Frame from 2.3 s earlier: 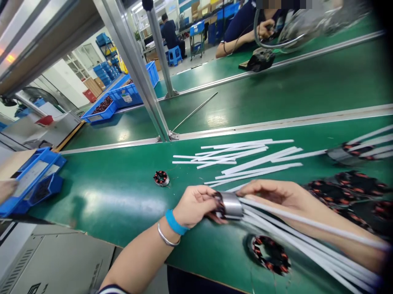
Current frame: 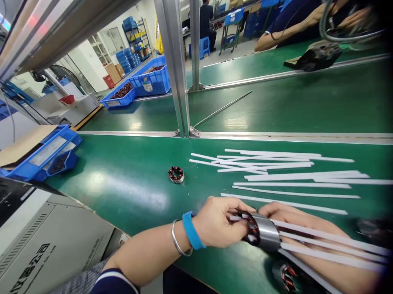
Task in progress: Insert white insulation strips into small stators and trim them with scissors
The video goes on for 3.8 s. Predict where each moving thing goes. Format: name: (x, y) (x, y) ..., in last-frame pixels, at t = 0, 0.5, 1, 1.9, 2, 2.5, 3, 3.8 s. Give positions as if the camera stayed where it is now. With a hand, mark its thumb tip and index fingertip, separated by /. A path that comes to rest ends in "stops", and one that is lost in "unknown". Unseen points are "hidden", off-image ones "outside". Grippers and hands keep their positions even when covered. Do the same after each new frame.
small copper-wound stator: (262, 231) (261, 233) (233, 210) hidden hidden hidden hidden hidden
small copper-wound stator: (296, 278) (296, 278) (296, 278) (296, 278) (296, 278) (254, 220) (231, 192) (264, 224)
white insulation strip: (284, 203) (284, 203) (284, 203) (284, 203) (284, 203) (284, 203) (303, 221) (287, 230)
left hand: (247, 230)/(261, 216) (251, 233)/(259, 218) (251, 213)/(234, 198) (245, 206)/(238, 189) (275, 277)/(261, 212) (283, 247)/(261, 215) (233, 185)/(230, 188) (268, 222)/(256, 211)
right hand: (263, 229)/(269, 241) (275, 224)/(287, 244) (267, 208)/(255, 204) outside unknown

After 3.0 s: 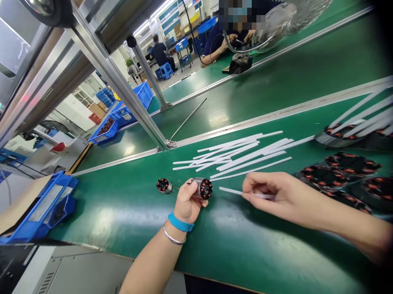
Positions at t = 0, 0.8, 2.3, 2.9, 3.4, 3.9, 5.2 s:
small copper-wound stator: (202, 189) (232, 206) (211, 195) (230, 205) (237, 214) (232, 215) (227, 205)
white insulation strip: (249, 194) (249, 205) (295, 235) hidden hidden (268, 218) hidden
white insulation strip: (252, 170) (252, 170) (251, 197) (251, 204) (253, 205) (255, 207) hidden
white insulation strip: hidden hidden hidden (241, 166) (241, 166) (241, 166) (247, 201)
left hand: (197, 182)/(202, 185) (226, 203)/(226, 197) (214, 196)/(216, 187) (223, 206)/(227, 196) (228, 218)/(229, 208) (224, 220)/(228, 207) (224, 203)/(224, 196)
right hand: (240, 195)/(250, 201) (233, 204)/(241, 206) (234, 193)/(241, 200) (226, 200)/(230, 201) (228, 205)/(246, 216) (226, 186)/(226, 186) (230, 200)/(237, 203)

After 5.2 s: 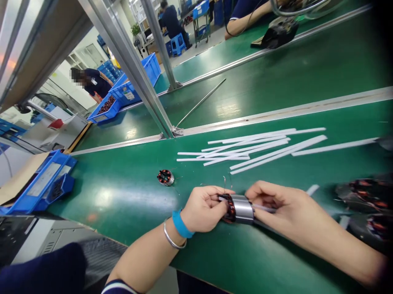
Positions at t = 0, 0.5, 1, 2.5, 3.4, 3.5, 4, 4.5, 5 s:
small copper-wound stator: (238, 209) (241, 211) (243, 222) (240, 206) (236, 214) (233, 212) (228, 210) (234, 207) (245, 216)
white insulation strip: (279, 154) (279, 154) (279, 154) (264, 212) hidden hidden hidden hidden hidden
white insulation strip: (261, 155) (261, 155) (261, 155) (261, 155) (261, 155) (261, 155) (282, 209) (288, 215) hidden
left hand: (237, 208)/(236, 198) (234, 211)/(233, 202) (233, 214)/(234, 209) (239, 208)/(239, 190) (234, 219)/(237, 204) (234, 220)/(238, 204) (231, 214)/(237, 201) (237, 213)/(239, 196) (237, 215)/(244, 203)
right hand: (245, 206)/(252, 210) (235, 207)/(240, 210) (247, 215)/(271, 228) (239, 206)/(248, 204) (240, 190)/(241, 192) (244, 180)/(235, 172) (255, 200)/(260, 206) (253, 211)/(253, 214) (243, 216)/(249, 211)

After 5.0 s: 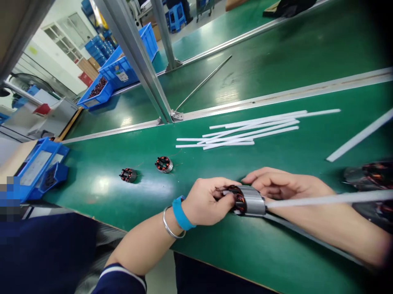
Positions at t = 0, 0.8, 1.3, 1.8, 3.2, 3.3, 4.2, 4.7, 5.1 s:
small copper-wound stator: (248, 201) (261, 201) (254, 206) (212, 178) (252, 199) (256, 202) (229, 197) (291, 138) (385, 115)
white insulation strip: (360, 136) (360, 136) (360, 136) (368, 123) hidden hidden hidden hidden hidden
left hand: (239, 200)/(247, 188) (236, 202)/(248, 192) (241, 211)/(248, 197) (229, 183)/(218, 176) (236, 200)/(246, 190) (237, 200)/(247, 191) (250, 212)/(239, 193) (249, 194)/(244, 173) (181, 175)/(165, 144)
right hand: (248, 202)/(253, 197) (243, 199)/(252, 204) (246, 200)/(272, 209) (313, 111)/(332, 115) (247, 200)/(255, 206) (249, 202)/(261, 209) (257, 225)/(238, 169) (310, 156)/(307, 142) (356, 114)/outside

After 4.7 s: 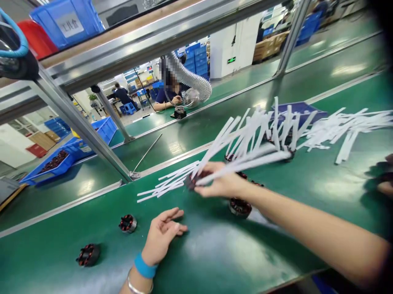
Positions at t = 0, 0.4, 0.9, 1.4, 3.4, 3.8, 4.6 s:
small copper-wound stator: (195, 181) (219, 164) stops
small copper-wound stator: (128, 224) (128, 224) (146, 216) (162, 219) (187, 258) (176, 246) (179, 225)
white insulation strip: hidden hidden (175, 188) (187, 219) hidden (200, 249) (225, 232)
white insulation strip: hidden hidden hidden hidden hidden (146, 207) (197, 218)
left hand: (181, 224)/(180, 210) (143, 229)/(127, 203) (157, 219)/(149, 212) (163, 221)/(166, 211) (186, 265)/(198, 244) (177, 246)/(181, 230) (174, 231)/(182, 217)
right hand: (195, 190)/(192, 184) (204, 168)/(212, 162) (162, 200)/(163, 193) (180, 218)/(183, 224) unknown

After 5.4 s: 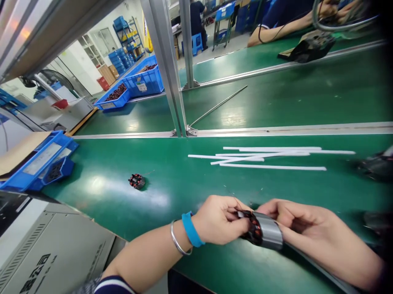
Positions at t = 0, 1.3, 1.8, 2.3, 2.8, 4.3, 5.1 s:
small copper-wound stator: (263, 229) (243, 214) (257, 221) (257, 228) (255, 231) (251, 221) (262, 238)
white insulation strip: (273, 167) (305, 234) (303, 253) hidden hidden hidden hidden
left hand: (251, 227)/(257, 219) (248, 222)/(254, 204) (257, 223)/(255, 204) (241, 229)/(250, 214) (248, 227)/(251, 221) (240, 221)/(250, 212) (241, 233)/(253, 220)
right hand: (260, 221)/(293, 238) (278, 223)/(282, 234) (261, 219)/(265, 222) (257, 220)/(279, 240) (234, 168)/(229, 165) (253, 219)/(265, 229) (227, 167)/(227, 161)

